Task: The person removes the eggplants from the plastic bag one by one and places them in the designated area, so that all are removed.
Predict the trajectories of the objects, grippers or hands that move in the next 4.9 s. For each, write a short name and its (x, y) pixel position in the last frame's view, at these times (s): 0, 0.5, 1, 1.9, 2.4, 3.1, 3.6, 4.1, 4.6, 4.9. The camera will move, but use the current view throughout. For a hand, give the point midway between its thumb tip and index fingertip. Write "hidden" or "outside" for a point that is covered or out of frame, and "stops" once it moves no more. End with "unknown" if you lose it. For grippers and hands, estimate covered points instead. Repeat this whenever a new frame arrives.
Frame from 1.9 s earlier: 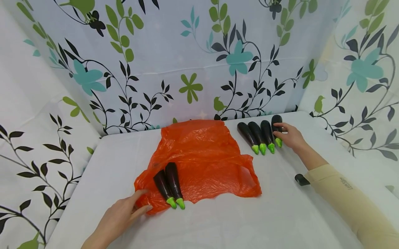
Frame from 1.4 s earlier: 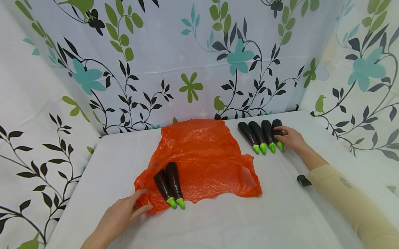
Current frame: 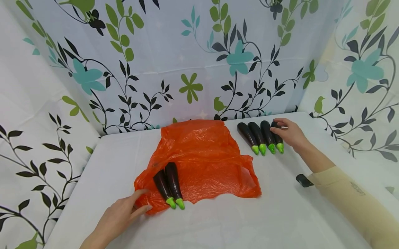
dark purple eggplant with green stem: (174, 184) (174, 184) (174, 184) (174, 184) (174, 184) (174, 184) (174, 184) (173, 184) (176, 184) (182, 184)
right hand: (268, 124) (246, 128) (223, 151) (192, 178) (183, 182) (175, 188) (171, 189) (170, 194) (172, 192) (178, 187)

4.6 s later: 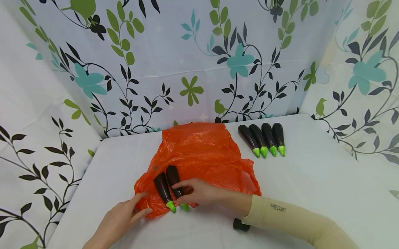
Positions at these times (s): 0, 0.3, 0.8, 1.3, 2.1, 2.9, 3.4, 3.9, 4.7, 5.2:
dark purple eggplant with green stem: (176, 187) (183, 187) (198, 188) (214, 191) (246, 162) (267, 157) (267, 168) (267, 173) stops
right hand: (172, 195) (178, 190) (197, 196) (217, 202) (249, 175) (265, 162) (263, 173) (263, 179) (267, 165) (264, 149)

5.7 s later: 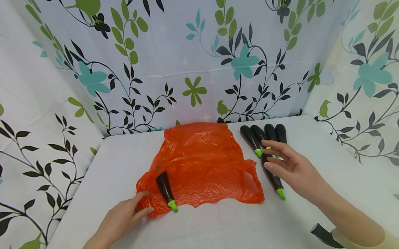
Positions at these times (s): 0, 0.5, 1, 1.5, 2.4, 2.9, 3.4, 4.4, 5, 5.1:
dark purple eggplant with green stem: (165, 189) (165, 189) (165, 189) (165, 189) (165, 189) (165, 189) (164, 189) (166, 189) (174, 187) (176, 188)
right hand: (260, 152) (226, 171) (195, 186) (185, 188) (179, 190) (172, 195) (165, 202) (165, 201) (175, 195) (177, 194)

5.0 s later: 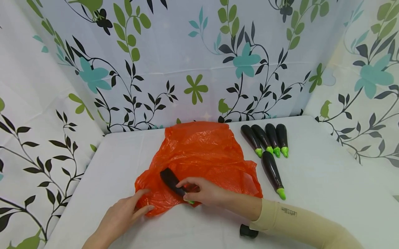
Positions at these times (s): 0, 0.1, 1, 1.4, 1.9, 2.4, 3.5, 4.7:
dark purple eggplant with green stem: (175, 185) (178, 185) (202, 186) (214, 196) (232, 177) (263, 147) (286, 160) (285, 172)
right hand: (177, 192) (180, 191) (207, 193) (220, 206) (240, 193) (261, 158) (281, 167) (280, 182)

